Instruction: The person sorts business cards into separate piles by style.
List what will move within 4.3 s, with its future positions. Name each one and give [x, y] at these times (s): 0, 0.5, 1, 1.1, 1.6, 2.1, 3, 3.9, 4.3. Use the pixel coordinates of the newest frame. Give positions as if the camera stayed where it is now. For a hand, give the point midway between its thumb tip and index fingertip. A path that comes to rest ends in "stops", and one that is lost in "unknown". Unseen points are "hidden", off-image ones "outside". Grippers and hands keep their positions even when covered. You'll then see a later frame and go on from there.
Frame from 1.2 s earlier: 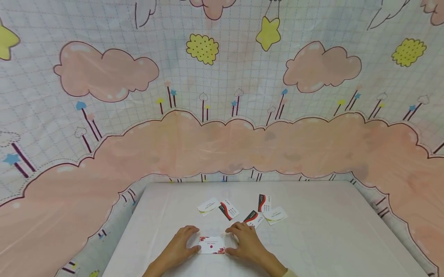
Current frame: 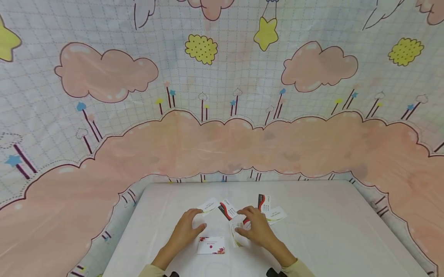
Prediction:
left hand: [199, 218] [198, 212] stops
right hand: [232, 221] [226, 208] [220, 202] [219, 202] [215, 201] [212, 202] stops

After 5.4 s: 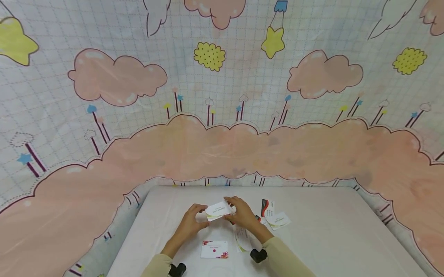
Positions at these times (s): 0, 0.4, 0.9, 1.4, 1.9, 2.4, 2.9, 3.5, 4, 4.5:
white business card with yellow-green curve: [218, 210] [219, 213] [218, 219] [217, 222] [216, 223] [217, 224] [210, 227] stops
left hand: [204, 215] [205, 216] [203, 220] [202, 222] [201, 225] [201, 226] [201, 227] [206, 221] [216, 220] [227, 225]
right hand: [219, 207] [222, 211] [221, 218] [220, 223] [218, 225] [219, 227] [219, 227] [226, 225] [238, 234] [245, 240]

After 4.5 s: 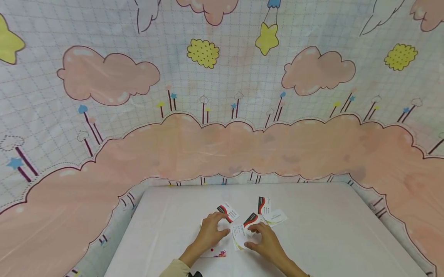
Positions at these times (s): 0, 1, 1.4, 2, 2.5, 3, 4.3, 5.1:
white business card with yellow-green curve and lines of text: [239, 237] [240, 237] [240, 237] [239, 239] [239, 239] [240, 236] [241, 230] [234, 225]
left hand: [224, 223] [228, 229] [229, 232] [228, 236] [228, 234] [230, 230] [228, 228] [221, 222]
right hand: [242, 237] [243, 245] [243, 245] [242, 246] [242, 245] [243, 243] [243, 236] [237, 227]

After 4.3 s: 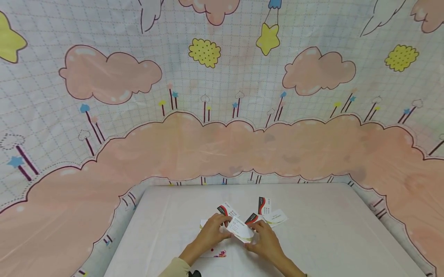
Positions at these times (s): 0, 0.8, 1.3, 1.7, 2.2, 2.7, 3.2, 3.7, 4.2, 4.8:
white business card with yellow-green curve and lines of text: [240, 230] [233, 223] [228, 217] [221, 218] [215, 218] [213, 221] stops
left hand: [228, 228] [220, 222] [214, 218] [206, 217] [199, 218] [197, 221] [197, 223] [197, 224] [197, 224] [196, 219]
right hand: [242, 237] [237, 227] [233, 221] [226, 218] [219, 218] [216, 221] [216, 223] [215, 223] [216, 223] [219, 221]

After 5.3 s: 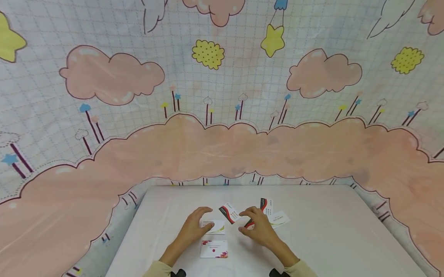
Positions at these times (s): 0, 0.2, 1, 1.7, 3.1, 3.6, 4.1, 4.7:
left hand: [208, 217] [217, 215] [239, 216] [255, 215] [262, 221] [264, 222] [264, 221] [262, 217]
right hand: [234, 222] [241, 219] [263, 214] [275, 213] [279, 217] stops

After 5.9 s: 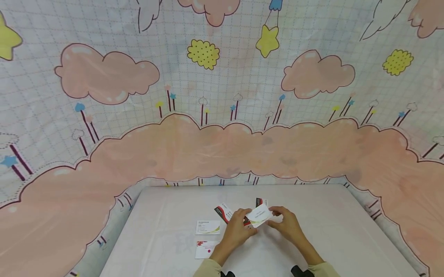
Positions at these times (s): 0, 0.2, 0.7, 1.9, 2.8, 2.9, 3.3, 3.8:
white business card with yellow-green curve: [259, 215] [256, 215] [248, 218] [228, 225] [213, 227] [212, 227] [209, 225] [208, 227]
left hand: [250, 219] [247, 219] [237, 221] [213, 226] [199, 227] [198, 227] stops
right hand: [263, 216] [261, 215] [253, 216] [235, 225] [219, 227] [218, 227] [215, 225] [214, 227]

